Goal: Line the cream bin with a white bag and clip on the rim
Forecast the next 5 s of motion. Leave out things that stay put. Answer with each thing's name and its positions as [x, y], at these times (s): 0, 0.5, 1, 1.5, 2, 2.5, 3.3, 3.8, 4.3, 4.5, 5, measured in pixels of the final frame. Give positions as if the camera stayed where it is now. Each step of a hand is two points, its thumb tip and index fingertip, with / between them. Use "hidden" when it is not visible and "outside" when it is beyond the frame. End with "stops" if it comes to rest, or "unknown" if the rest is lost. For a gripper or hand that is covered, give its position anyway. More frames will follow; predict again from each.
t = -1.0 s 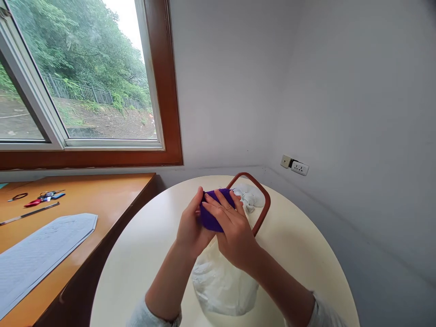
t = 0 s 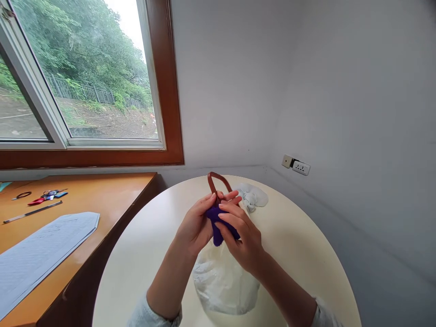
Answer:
brown square bin rim: [222, 198] [229, 195] [235, 195] [227, 196] [233, 211] [238, 221] [235, 234] [222, 202] [222, 198] [223, 199] [228, 198]
purple cloth: [220, 224] [221, 225] [222, 227] [237, 219] [254, 206] [252, 189] [232, 205] [278, 193] [288, 238] [303, 242] [303, 242]
left hand: [218, 195]/[222, 197] [213, 193]/[219, 194] [218, 196]/[226, 196] [207, 195]/[217, 197] [214, 200]/[218, 211] [222, 207]/[220, 223] [212, 192]/[229, 213] [200, 189]/[207, 185] [205, 189]/[208, 186] [206, 189]/[210, 186] [212, 192]/[214, 181]
right hand: [224, 225]/[218, 217] [224, 228]/[222, 224] [231, 234]/[228, 230] [247, 226]/[242, 225] [264, 213]/[255, 210] [263, 190]/[253, 187] [239, 199]/[231, 212] [290, 195]/[276, 192] [295, 232]/[287, 234] [287, 220]/[281, 211] [243, 201]/[248, 178]

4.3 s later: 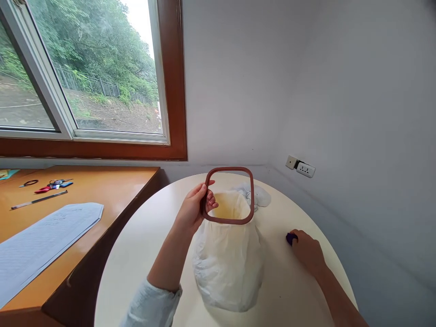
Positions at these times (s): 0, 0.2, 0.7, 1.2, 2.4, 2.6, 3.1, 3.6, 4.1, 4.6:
brown square bin rim: [229, 195] [230, 197] [235, 195] [232, 199] [232, 207] stops
purple cloth: [292, 239] [309, 244] stops
left hand: [212, 185]/[215, 182] [213, 185]/[216, 183] [218, 189]/[220, 178] [223, 194]/[220, 186] unknown
right hand: [299, 234]/[290, 235] [292, 221]/[286, 211] [251, 199]/[256, 176] [252, 188]/[244, 183] [245, 201]/[241, 194] [243, 202]/[240, 195] [241, 204]/[239, 197] [235, 194]/[230, 194] stops

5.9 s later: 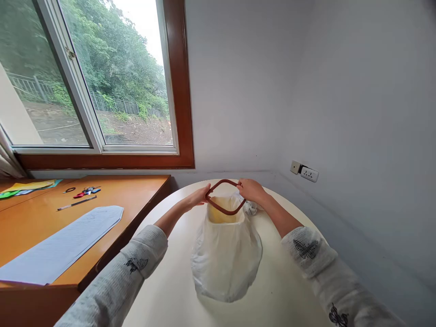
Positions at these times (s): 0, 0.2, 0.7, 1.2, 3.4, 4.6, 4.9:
brown square bin rim: [226, 197] [228, 199] [231, 187] [227, 203] [229, 213] stops
left hand: [212, 183]/[216, 193] [210, 188]/[213, 202] [217, 184]/[219, 189] [218, 187]/[221, 188] [223, 205]/[221, 200] [225, 199]/[227, 194] [226, 199]/[228, 194]
right hand: [239, 187]/[238, 188] [245, 195]/[244, 196] [250, 191]/[248, 194] [240, 192]/[243, 198] [241, 207]/[236, 201] [234, 202]/[229, 193] [234, 203]/[230, 193]

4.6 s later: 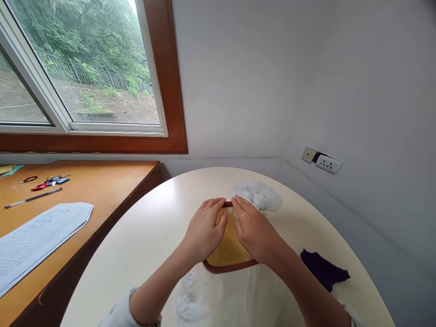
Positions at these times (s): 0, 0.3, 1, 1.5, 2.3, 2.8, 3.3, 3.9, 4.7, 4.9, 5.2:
brown square bin rim: [230, 237] [230, 239] [229, 233] [228, 230] [237, 237] [259, 224] [270, 217] [282, 219] [299, 205] stops
cream bin lined with white bag: [230, 283] [230, 283] [230, 283] [230, 290] [242, 294] [256, 261] [262, 247] [272, 247] [285, 230] [286, 229] [288, 226]
left hand: [224, 212]/[227, 200] [225, 212]/[228, 200] [220, 217]/[223, 202] [215, 226]/[212, 208] [193, 252]/[202, 238] [190, 257]/[198, 254] [189, 267]/[199, 265] [189, 272]/[198, 269] [189, 273]/[198, 271] [189, 272]/[198, 271] [188, 269]/[195, 268]
right hand: [238, 218]/[230, 199] [239, 219]/[231, 199] [238, 218]/[228, 200] [243, 204]/[233, 192] [247, 290]/[232, 292] [301, 248]/[281, 234] [300, 255]/[288, 246] [297, 270]/[288, 253] [305, 237]/[302, 225] [305, 233]/[302, 222] [289, 241]/[289, 235]

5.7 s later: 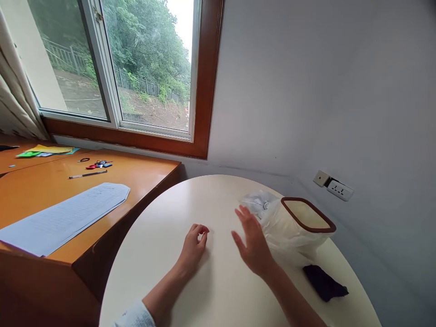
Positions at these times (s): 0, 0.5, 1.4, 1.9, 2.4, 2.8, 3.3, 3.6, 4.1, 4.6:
left hand: [206, 232]/[210, 235] [208, 230]/[212, 233] [213, 257]/[216, 232] [213, 259]/[216, 234] unknown
right hand: [235, 234]/[235, 216] [225, 249]/[222, 233] unknown

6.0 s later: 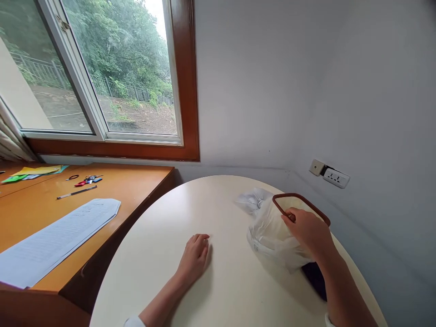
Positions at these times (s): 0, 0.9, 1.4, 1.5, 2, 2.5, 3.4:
brown square bin rim: [300, 212] [263, 231] [233, 238] [233, 237] [230, 234] stops
cream bin lined with white bag: [285, 233] [259, 252] [232, 262] [233, 261] [231, 259] [233, 258] [231, 255]
left hand: [207, 243]/[211, 240] [230, 270]/[220, 236] unknown
right hand: [286, 216]/[291, 226] [242, 237]/[236, 217] [232, 270]/[210, 256] [232, 270]/[210, 258] [239, 263]/[223, 257] [245, 255]/[243, 263] [244, 251]/[245, 255]

